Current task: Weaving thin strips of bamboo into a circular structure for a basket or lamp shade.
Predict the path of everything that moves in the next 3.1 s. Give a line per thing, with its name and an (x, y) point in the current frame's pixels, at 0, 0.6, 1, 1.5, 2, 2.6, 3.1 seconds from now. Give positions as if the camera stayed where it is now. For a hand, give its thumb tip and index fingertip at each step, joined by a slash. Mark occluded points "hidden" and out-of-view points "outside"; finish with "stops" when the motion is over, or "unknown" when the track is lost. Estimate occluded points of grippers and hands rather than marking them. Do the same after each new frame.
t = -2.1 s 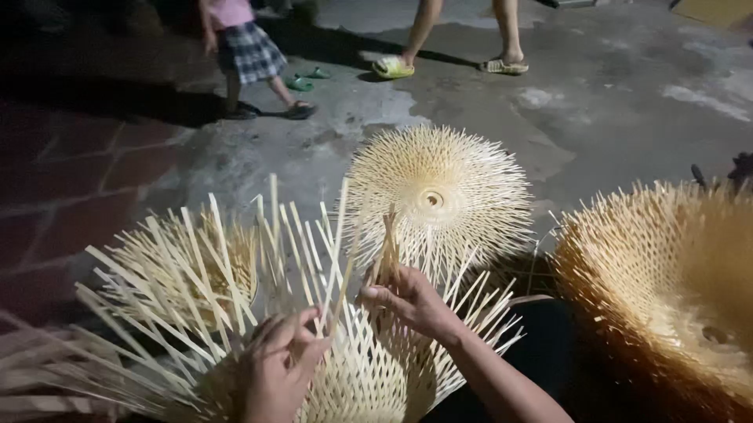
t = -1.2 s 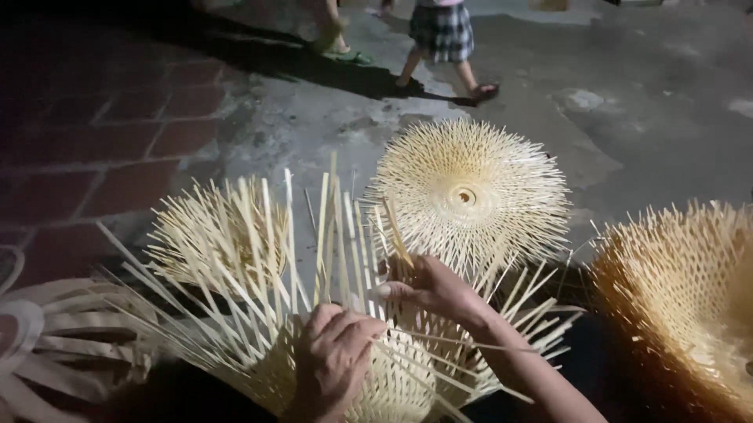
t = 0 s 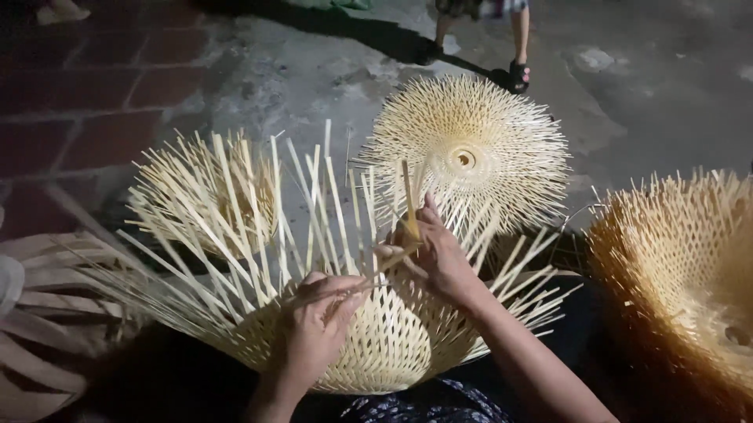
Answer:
partly woven bamboo shade with long loose spokes: (359, 327) (356, 330) (354, 329) (357, 329) (359, 325) (378, 322) (375, 307)
small bunch of short bamboo strips: (412, 229) (389, 238) (412, 258) (402, 235) (416, 221) (443, 218) (446, 195)
left hand: (359, 299)/(363, 289) (365, 300)/(364, 296) (350, 292)/(348, 286) (353, 298)/(350, 290) (320, 283)/(310, 261) (355, 303)/(345, 292) (361, 303)/(352, 268)
right hand: (383, 258)/(397, 254) (373, 260)/(373, 244) (369, 279)/(368, 273) (381, 261)/(369, 245) (388, 257)/(389, 261) (423, 250)/(423, 239) (422, 248)/(413, 220)

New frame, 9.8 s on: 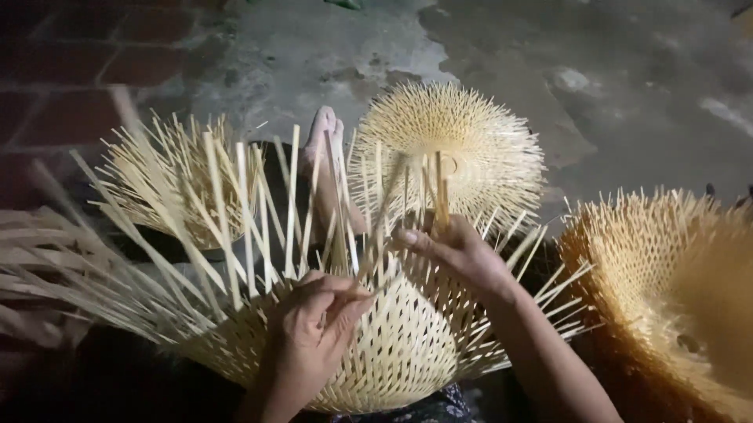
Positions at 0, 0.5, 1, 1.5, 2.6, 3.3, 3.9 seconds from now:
small bunch of short bamboo strips: (441, 209) (449, 226) (433, 217) (412, 220) (432, 221) (453, 244) (465, 253)
left hand: (365, 303)/(359, 292) (357, 314)/(354, 309) (374, 312)/(367, 302) (377, 316)/(382, 314) (400, 315)/(404, 308) (393, 291)/(381, 293) (391, 300)/(382, 294)
right hand: (409, 243)/(423, 248) (410, 256)/(451, 272) (396, 264)/(411, 242) (386, 273)/(389, 258) (403, 268)/(415, 247) (413, 279)/(414, 264) (413, 265)/(415, 252)

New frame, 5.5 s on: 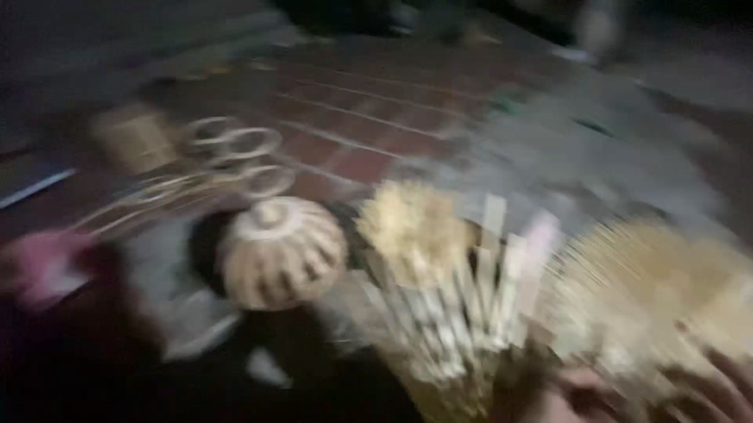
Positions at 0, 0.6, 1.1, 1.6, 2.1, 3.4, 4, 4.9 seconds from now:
partly woven bamboo shade with long loose spokes: (494, 376) (478, 348) (470, 378) (501, 390) (518, 394) (513, 395) (514, 402) (508, 397)
small bunch of short bamboo strips: hidden hidden (588, 302) (643, 337) (648, 332) (646, 342) (634, 329) hidden
right hand: (650, 370)/(635, 320) (563, 311)/(548, 285) (552, 335)/(562, 320) (585, 359)/(604, 372) (585, 346)/(589, 324) (601, 349)/(605, 342) (616, 330)/(611, 338) (633, 399)/(620, 364)

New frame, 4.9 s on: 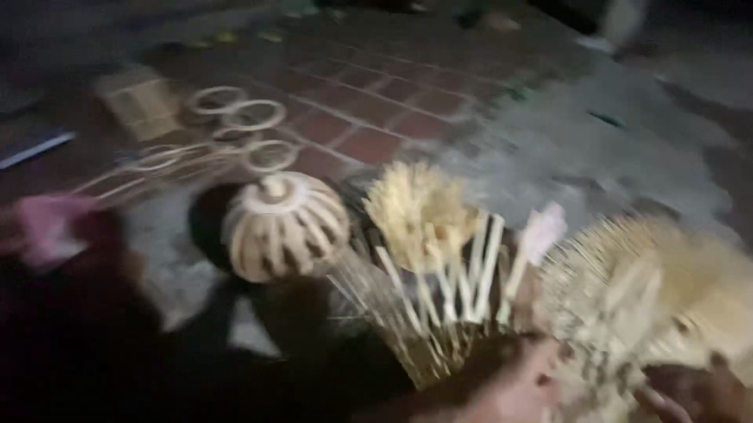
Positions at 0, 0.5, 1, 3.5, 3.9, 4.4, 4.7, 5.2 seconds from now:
partly woven bamboo shade with long loose spokes: (518, 370) (484, 358) (519, 382) (544, 379) (528, 380) (534, 382) (531, 381) (535, 375)
small bunch of short bamboo strips: hidden hidden (647, 311) (641, 364) (656, 343) (664, 339) (640, 320) (641, 344)
left hand: (542, 355)/(550, 340) (562, 399)/(562, 375) (538, 366)/(536, 336) (515, 401)/(516, 386) (550, 368)/(542, 365) (571, 377)/(568, 378) (576, 400)/(575, 399) (563, 380)/(591, 380)
right hand: (637, 374)/(627, 342) (633, 396)/(627, 372) (604, 329)/(606, 323) (588, 359)/(592, 341) (601, 352)/(610, 340) (609, 353)/(613, 342) (595, 349)/(604, 357) (589, 342)/(600, 320)

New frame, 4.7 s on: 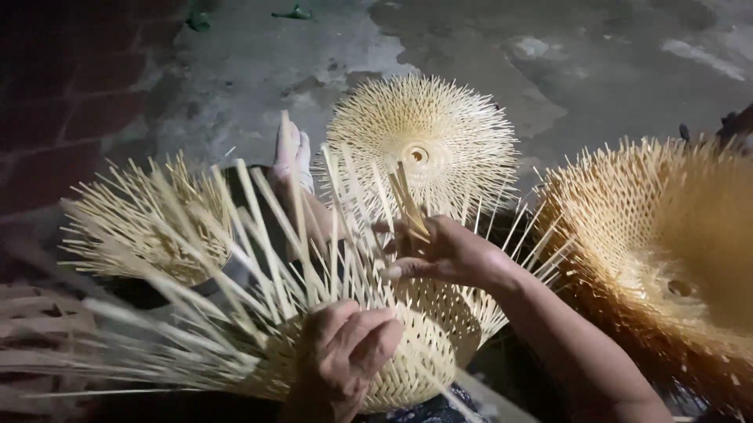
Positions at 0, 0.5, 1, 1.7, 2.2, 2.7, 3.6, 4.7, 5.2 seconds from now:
partly woven bamboo shade with long loose spokes: (359, 341) (358, 335) (360, 332) (367, 334) (368, 332) (368, 331) (362, 330) (381, 329) (415, 295)
small bunch of short bamboo strips: (412, 217) (415, 246) (433, 228) (426, 222) (444, 220) (442, 221) (436, 232) (423, 220) (370, 226)
left hand: (396, 333)/(394, 333) (386, 313)/(399, 303) (386, 302)/(388, 309) (390, 310)/(383, 304) (360, 301)/(344, 259) (378, 304)/(368, 293) (384, 310)/(391, 301) (379, 319)/(390, 308) unknown
right hand: (392, 270)/(407, 263) (382, 271)/(379, 246) (407, 270)/(403, 230) (411, 263)/(398, 228) (412, 260)/(406, 253) (438, 216)/(424, 225) (409, 251)/(395, 242) (395, 253)/(398, 225) (383, 281)/(387, 255)

